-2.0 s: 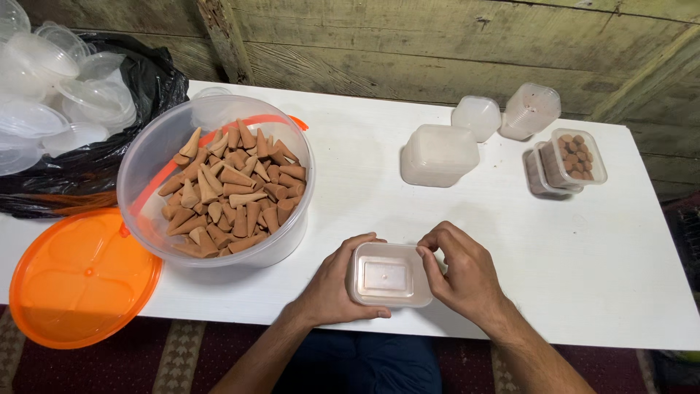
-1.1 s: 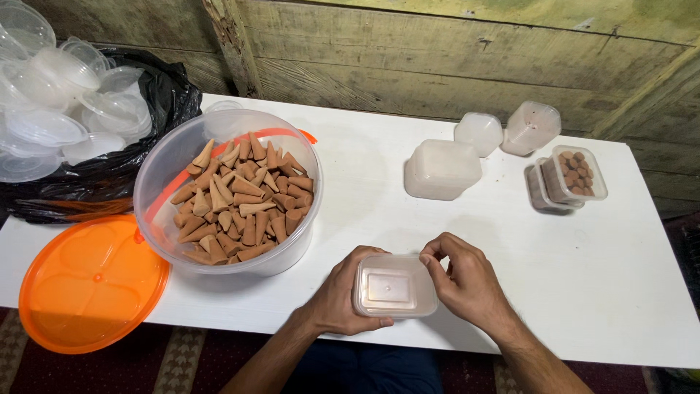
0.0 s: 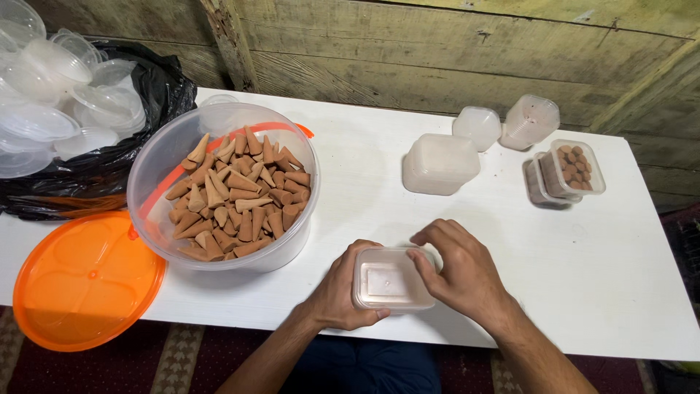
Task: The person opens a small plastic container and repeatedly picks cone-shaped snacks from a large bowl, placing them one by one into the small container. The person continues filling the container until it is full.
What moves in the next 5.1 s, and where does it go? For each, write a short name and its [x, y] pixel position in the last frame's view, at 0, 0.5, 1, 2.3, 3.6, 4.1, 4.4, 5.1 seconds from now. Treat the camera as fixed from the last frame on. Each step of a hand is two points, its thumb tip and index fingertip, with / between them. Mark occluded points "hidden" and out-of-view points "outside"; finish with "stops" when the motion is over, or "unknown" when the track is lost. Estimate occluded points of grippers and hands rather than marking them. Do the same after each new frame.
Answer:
stack of translucent rectangular containers: [394, 279] [391, 280] [390, 277] [402, 275] [389, 229] [372, 173] [371, 151] [374, 144]
left hand: [383, 312]/[376, 249] [384, 313]/[377, 246] [384, 312]/[376, 246] [386, 321]/[366, 241] [346, 257]/[349, 232] [350, 207]/[337, 177] [350, 187]/[335, 160] [359, 233]/[346, 193]
right hand: [413, 251]/[416, 244] [386, 251]/[389, 249] [398, 312]/[406, 307] [419, 315]/[424, 241] [414, 274]/[426, 240] [399, 214]/[399, 191] [394, 204]/[397, 174] [419, 246]/[418, 210]

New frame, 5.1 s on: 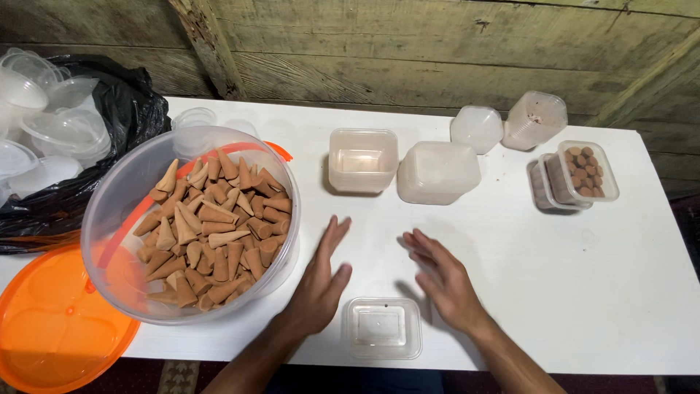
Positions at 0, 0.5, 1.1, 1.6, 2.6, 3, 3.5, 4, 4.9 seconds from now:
small clear rectangular container: [382, 327] [383, 326] [389, 314] [387, 313] [390, 300] stops
left hand: [348, 264]/[334, 217] [369, 362]/[368, 294] [371, 340]/[371, 284] [370, 344]/[371, 285] outside/[293, 370] [136, 221]/[151, 198] [136, 194]/[162, 179] [147, 212]/[176, 197] [172, 218]/[175, 217]
right hand: [416, 272]/[414, 230] [404, 353]/[412, 287] [406, 341]/[420, 276] [404, 342]/[418, 278] [392, 328]/[389, 249] [230, 174]/[209, 138] [216, 162]/[199, 125] [235, 169]/[212, 133] [245, 172]/[214, 137]

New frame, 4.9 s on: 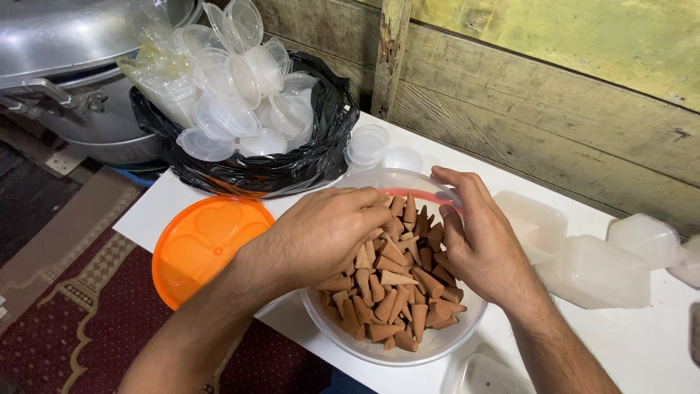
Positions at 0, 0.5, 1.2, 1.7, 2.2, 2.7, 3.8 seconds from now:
small clear rectangular container: [487, 375] [487, 375] [487, 375] [487, 375] [478, 389] [480, 388] [484, 386]
brown cone: hidden hidden [440, 214] [563, 362] [491, 386] [475, 367] [478, 371]
left hand: [378, 231]/[377, 230] [383, 253]/[379, 238] [416, 230]/[424, 190] outside outside/[491, 350] outside/[482, 351] outside/[480, 348]
right hand: [449, 214]/[434, 173] [445, 216]/[434, 176] [457, 221]/[463, 220] [579, 374]/[584, 371] outside/[506, 390] [478, 383]/[488, 366] [480, 369]/[480, 366]

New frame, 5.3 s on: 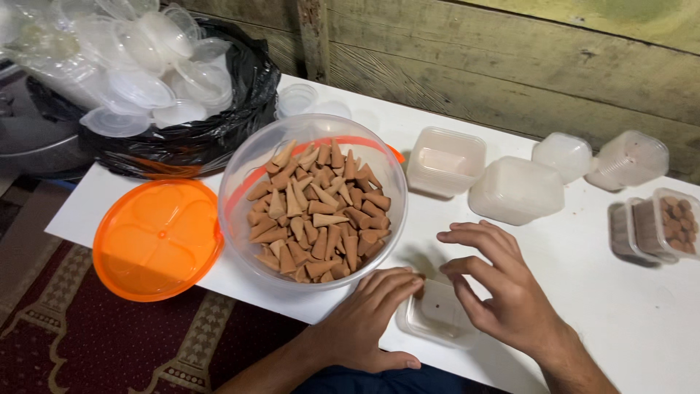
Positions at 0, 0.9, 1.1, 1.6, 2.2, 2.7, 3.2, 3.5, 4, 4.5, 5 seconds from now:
brown cone: hidden hidden hidden [313, 193] [408, 207] [466, 288] [433, 298] stops
left hand: [421, 368]/[421, 282] [296, 208]/[307, 192] [305, 212]/[312, 201] [302, 200]/[308, 177] [359, 226]/[365, 202] [439, 373]/[447, 295] [417, 347]/[423, 271] [414, 343]/[421, 268] [414, 339]/[420, 268] stops
right hand: [453, 273]/[446, 274] [360, 173]/[336, 172] [362, 172]/[338, 171] [337, 197]/[330, 183] [426, 213]/[428, 201] [477, 296]/[465, 281] [442, 304]/[436, 295] [444, 298]/[438, 296] [442, 296]/[434, 291] stops

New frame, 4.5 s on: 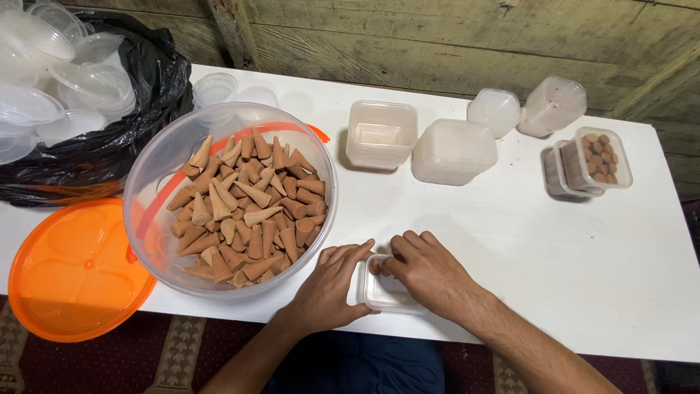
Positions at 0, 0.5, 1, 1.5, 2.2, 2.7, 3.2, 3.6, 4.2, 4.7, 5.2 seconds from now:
brown cone: hidden hidden hidden hidden hidden hidden hidden [221, 167] [375, 263] [422, 282] [411, 281]
left hand: [377, 312]/[371, 245] [376, 313]/[371, 245] [376, 322]/[372, 246] [315, 371]/[338, 350] [236, 173]/[246, 167] [251, 177]/[248, 163] [252, 178]/[242, 167] [233, 185]/[225, 162] [374, 270]/[356, 263] [419, 288]/[397, 287] [415, 306]/[403, 268]
right hand: [395, 268]/[388, 266] [396, 268]/[388, 267] [401, 262]/[387, 266] [352, 226]/[345, 217] [269, 136]/[240, 109] [269, 142]/[242, 110] [270, 142]/[247, 109] [280, 145]/[262, 123] [393, 270]/[389, 249] [424, 292]/[420, 276] [421, 291]/[417, 277]

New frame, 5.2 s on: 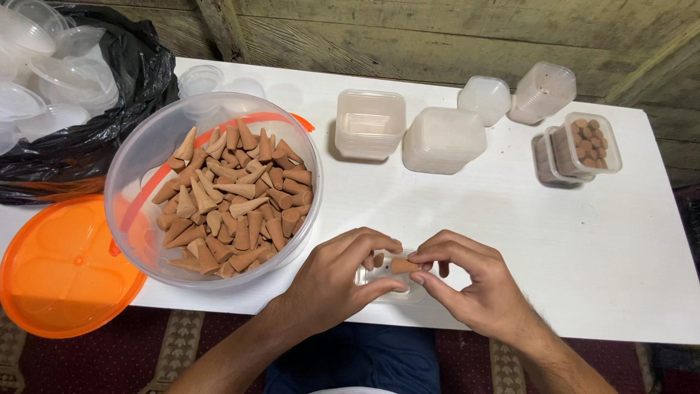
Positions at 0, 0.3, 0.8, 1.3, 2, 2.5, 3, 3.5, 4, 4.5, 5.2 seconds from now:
brown cone: [402, 266] [407, 262] [391, 263] stops
left hand: [406, 291]/[394, 253] [374, 322]/[372, 235] [375, 308]/[371, 239] [376, 308]/[369, 240] [376, 307]/[368, 239] [376, 308]/[368, 239] [375, 307]/[369, 238] [354, 348]/[352, 286] [196, 318]/[186, 284] [123, 173]/[131, 164] [186, 189]/[188, 187]
right hand: [412, 276]/[409, 263] [412, 271]/[412, 253] [389, 263]/[397, 260] [398, 260]/[396, 260] [399, 258]/[395, 259] [396, 259]/[394, 260] [410, 256]/[406, 258] [373, 212]/[372, 201] [225, 155]/[217, 154] [245, 142]/[217, 134] [245, 144]/[219, 134]

